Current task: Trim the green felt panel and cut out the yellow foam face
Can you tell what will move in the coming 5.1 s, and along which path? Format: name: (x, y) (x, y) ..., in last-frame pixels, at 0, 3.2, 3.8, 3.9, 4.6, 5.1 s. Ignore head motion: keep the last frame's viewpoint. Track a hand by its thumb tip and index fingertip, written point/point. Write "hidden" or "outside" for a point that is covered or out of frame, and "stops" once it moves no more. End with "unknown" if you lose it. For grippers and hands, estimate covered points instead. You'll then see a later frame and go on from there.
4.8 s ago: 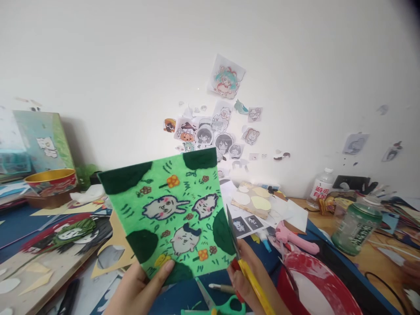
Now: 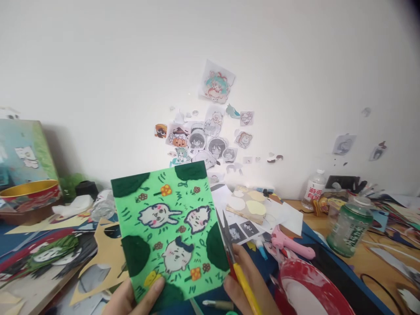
scissors with red and yellow handles: (234, 262) (226, 282) (190, 275) stops
right hand: (220, 278)/(222, 254) (241, 280)/(223, 265) (230, 281)/(221, 251) (229, 277)/(217, 251) (212, 274)/(191, 255) (218, 273)/(202, 250)

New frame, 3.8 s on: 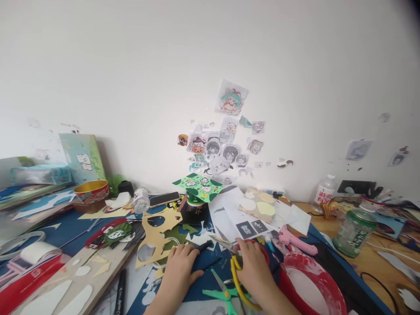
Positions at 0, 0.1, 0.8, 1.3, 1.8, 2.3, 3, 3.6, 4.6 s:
left hand: (197, 267)/(200, 255) (193, 262)/(199, 255) (197, 251)/(199, 254) (193, 246)/(192, 239) (196, 248)/(197, 250) (177, 237)/(178, 239) (193, 244)/(194, 249) (172, 234)/(171, 233) (191, 251)/(195, 251)
right hand: (243, 263)/(236, 241) (243, 260)/(233, 240) (230, 256)/(214, 241) (234, 256)/(222, 238) (232, 260)/(217, 242) (234, 259)/(219, 240) (228, 257)/(217, 242) (234, 258)/(219, 240) (229, 260)/(217, 243)

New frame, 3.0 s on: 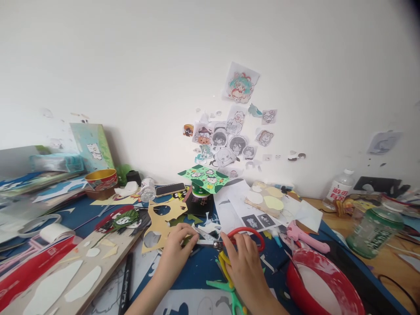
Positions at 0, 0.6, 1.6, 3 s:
left hand: (198, 233)/(199, 239) (176, 223)/(176, 222) (195, 240)/(199, 240) (194, 241)/(196, 249)

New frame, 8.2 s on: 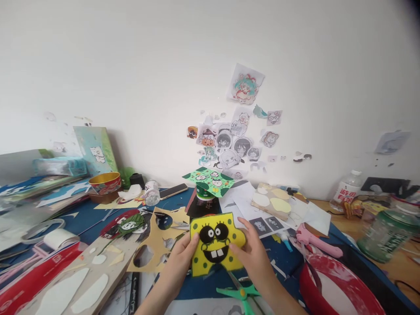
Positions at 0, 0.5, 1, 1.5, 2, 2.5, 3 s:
scissors with red and yellow handles: (205, 232) (205, 232) (205, 232) (205, 232) (205, 232) (206, 241) (239, 223)
yellow foam SpongeBob face: (215, 243) (219, 242) (222, 229) (179, 213) (175, 211) (182, 215) (193, 222)
left hand: (203, 233)/(209, 229) (194, 226)/(199, 230) (219, 252)/(220, 245) (183, 223)/(180, 216) (173, 219)/(173, 212) (177, 220)/(176, 219) (187, 224)/(183, 234)
right hand: (232, 239)/(238, 219) (237, 234)/(234, 224) (241, 230)/(236, 223) (231, 266)/(220, 247) (217, 247)/(210, 233) (211, 236)/(206, 222) (228, 229)/(232, 224)

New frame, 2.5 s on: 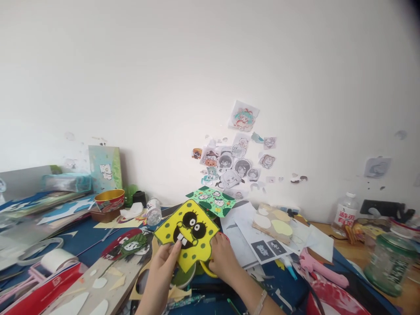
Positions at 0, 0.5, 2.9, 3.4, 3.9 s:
scissors with red and yellow handles: (209, 265) (243, 244) hidden (235, 261) (235, 262)
yellow foam SpongeBob face: (188, 234) (199, 242) (195, 235) stops
left hand: (184, 239)/(182, 238) (193, 243)/(189, 254) (208, 239)/(212, 266) unknown
right hand: (213, 260)/(209, 245) (232, 251)/(235, 246) unknown

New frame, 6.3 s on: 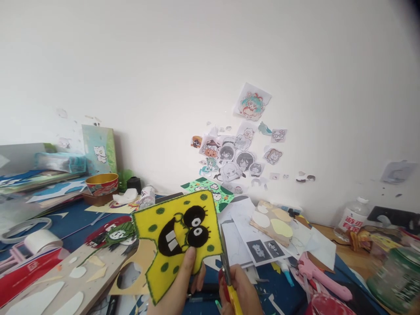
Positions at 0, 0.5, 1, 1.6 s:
yellow foam SpongeBob face: (178, 238) (182, 239) (185, 239) (187, 241)

